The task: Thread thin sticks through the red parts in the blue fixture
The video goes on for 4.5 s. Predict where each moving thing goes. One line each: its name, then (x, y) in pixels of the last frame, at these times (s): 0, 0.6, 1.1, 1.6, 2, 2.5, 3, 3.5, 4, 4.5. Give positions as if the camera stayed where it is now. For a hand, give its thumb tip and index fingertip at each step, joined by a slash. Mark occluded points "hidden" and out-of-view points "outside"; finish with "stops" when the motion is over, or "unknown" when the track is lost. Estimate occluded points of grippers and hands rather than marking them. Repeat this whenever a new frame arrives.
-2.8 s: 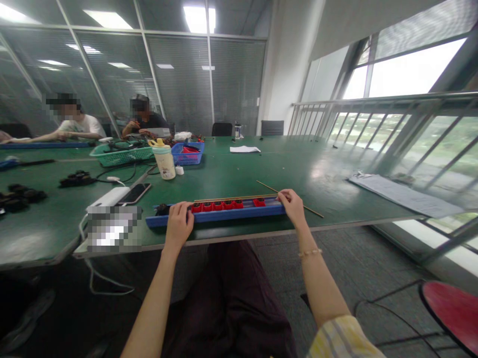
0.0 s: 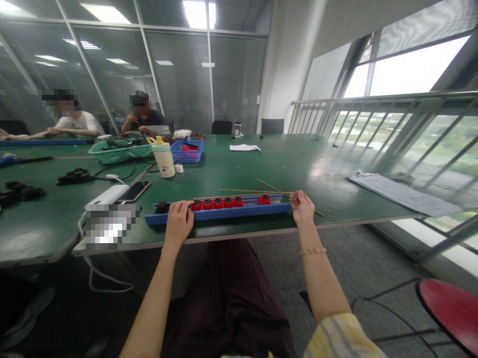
thin brass stick: (258, 192) (282, 191) (278, 190) (274, 194) stops
red plastic part with black top: (264, 200) (264, 200) (264, 200) (264, 200) (264, 200) (264, 200) (265, 199) (254, 200) (246, 201) (246, 201)
right hand: (300, 188)/(298, 193) (322, 192)/(320, 197) (309, 198)/(312, 202) (302, 210)/(305, 211) (303, 210)/(305, 211) (306, 207)/(308, 208) (271, 202)/(271, 203) (259, 205)/(258, 207) (265, 194)/(263, 196) (276, 196)/(270, 192)

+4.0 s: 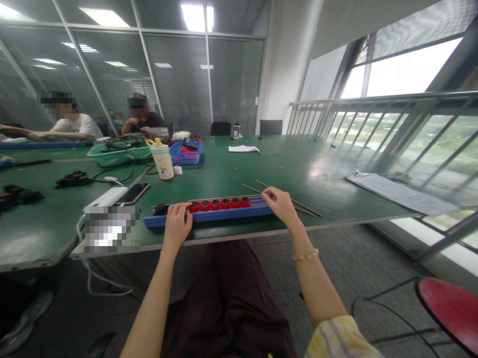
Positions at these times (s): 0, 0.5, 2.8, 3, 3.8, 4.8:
thin brass stick: hidden (239, 197) hidden (277, 196) stops
right hand: (264, 195)/(262, 197) (275, 197)/(269, 193) unknown

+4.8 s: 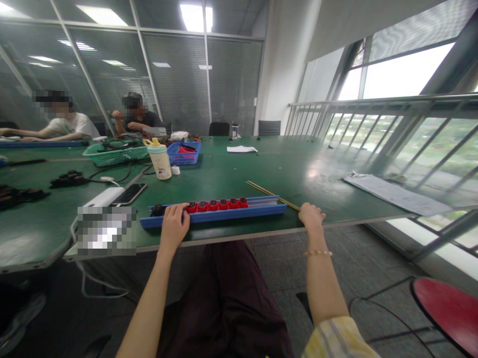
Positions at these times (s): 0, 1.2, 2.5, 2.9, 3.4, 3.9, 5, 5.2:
thin brass stick: (276, 197) (279, 193) (231, 201) (230, 201) (230, 201) (231, 202) (231, 197) (232, 198)
thin brass stick: (279, 197) (281, 191) (232, 195) stops
right hand: (306, 211)/(306, 209) (306, 202)/(303, 205) (267, 200)/(263, 201) stops

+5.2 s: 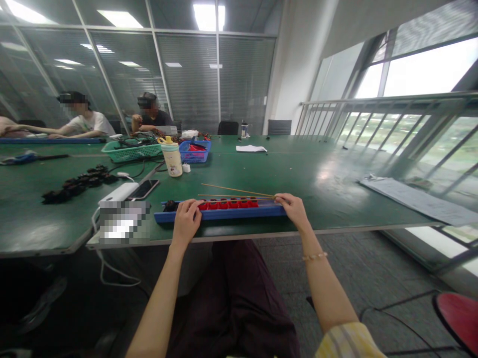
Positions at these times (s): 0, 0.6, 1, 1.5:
thin brass stick: (242, 196) (247, 185) (242, 197) (240, 199)
thin brass stick: (243, 191) (251, 180) (244, 189) (244, 193)
right hand: (278, 198)/(273, 198) (286, 194)/(282, 193) (281, 195)/(277, 196) (282, 195)/(277, 196)

